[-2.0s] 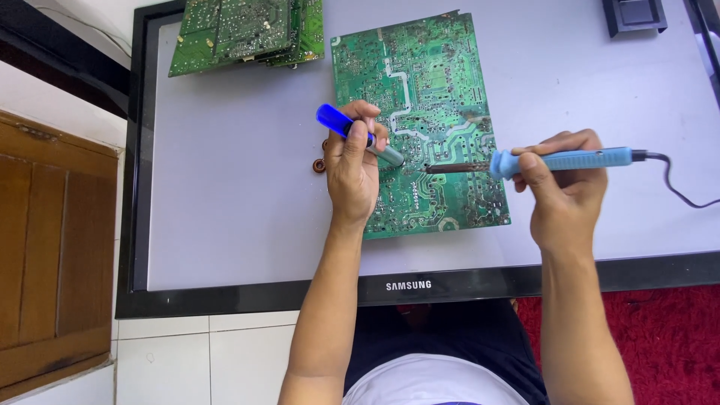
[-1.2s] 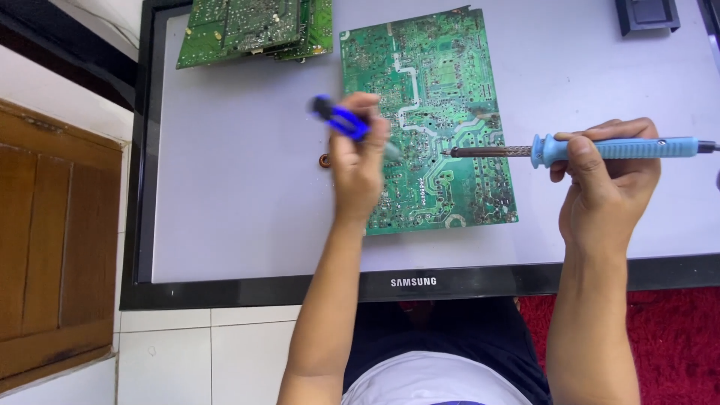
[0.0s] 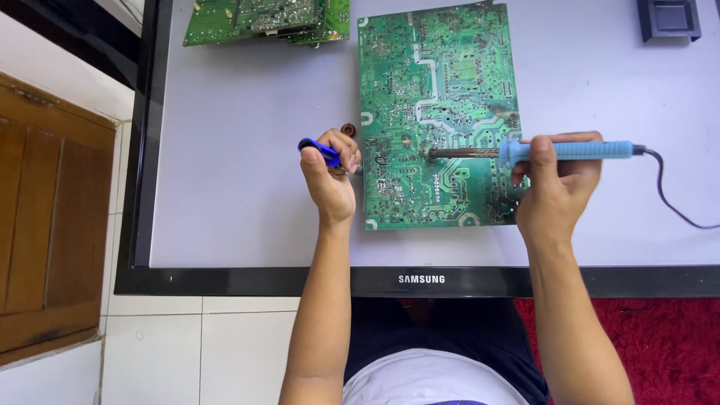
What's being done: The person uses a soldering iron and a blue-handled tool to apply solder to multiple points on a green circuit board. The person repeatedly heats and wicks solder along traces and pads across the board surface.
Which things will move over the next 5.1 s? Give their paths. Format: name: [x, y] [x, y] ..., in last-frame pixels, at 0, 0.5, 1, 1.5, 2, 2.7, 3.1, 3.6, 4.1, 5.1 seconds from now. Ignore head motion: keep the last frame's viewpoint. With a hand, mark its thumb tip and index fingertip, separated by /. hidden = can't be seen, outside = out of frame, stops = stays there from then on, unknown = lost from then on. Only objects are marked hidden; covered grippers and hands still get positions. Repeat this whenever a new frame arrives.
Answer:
light blue soldering iron: [533, 152] [520, 163] [493, 211] [499, 212] [526, 131] [527, 138] [523, 146] [527, 164] [529, 172] [520, 155]
left hand: [309, 150]/[347, 168] [312, 149]/[348, 170] [304, 146]/[347, 169] [303, 147]/[345, 170] [303, 150]/[343, 170] [300, 150]/[341, 169] [298, 150]/[341, 169] stops
right hand: [543, 136]/[553, 146] [526, 149]/[542, 153] [481, 208]/[504, 219] [495, 203]/[510, 215] [525, 114]/[551, 125] [534, 112]/[556, 128] [525, 121]/[550, 136] [531, 140]/[559, 162] [539, 149]/[562, 171] [527, 129]/[550, 148]

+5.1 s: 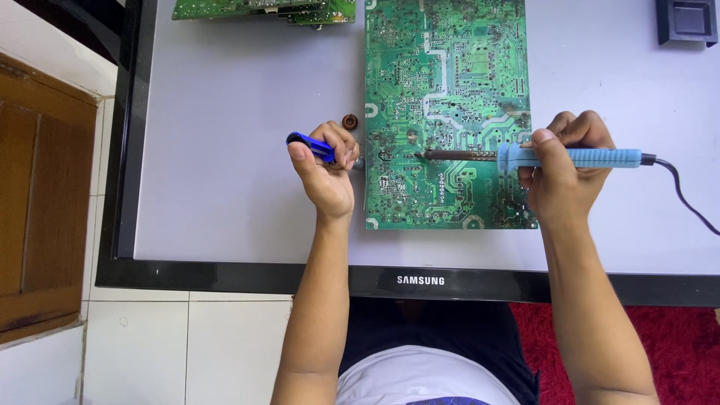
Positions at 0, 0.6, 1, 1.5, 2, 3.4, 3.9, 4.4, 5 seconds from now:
light blue soldering iron: [531, 156] [526, 186] [524, 174] [544, 171] [539, 154] [536, 114] [536, 127] [548, 128] [541, 134]
right hand: [541, 130]/[563, 151] [533, 162]/[557, 191] [534, 149]/[552, 174] [554, 144]/[576, 167] [546, 128]/[570, 149] [541, 86]/[566, 101] [543, 96]/[568, 117] [556, 99]/[582, 120] [547, 105]/[571, 125]

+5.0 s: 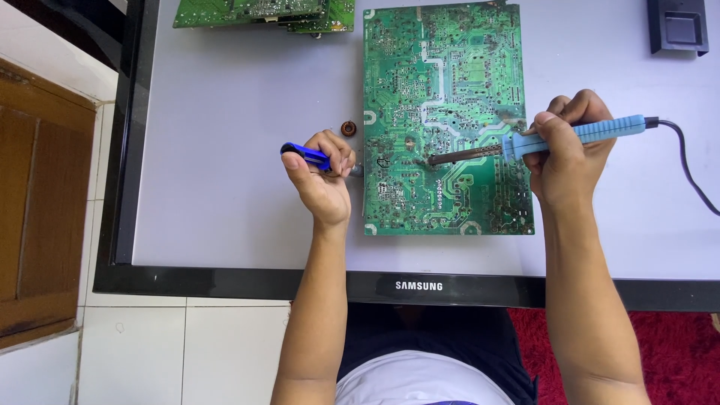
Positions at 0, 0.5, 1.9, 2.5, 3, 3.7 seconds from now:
light blue soldering iron: [534, 143] [524, 149] [490, 138] [495, 128] [525, 126] [527, 127]
right hand: [540, 114]/[564, 134] [524, 120]/[549, 146] [473, 109]/[502, 140] [489, 98]/[508, 124] [536, 96]/[556, 117] [541, 91]/[558, 118]

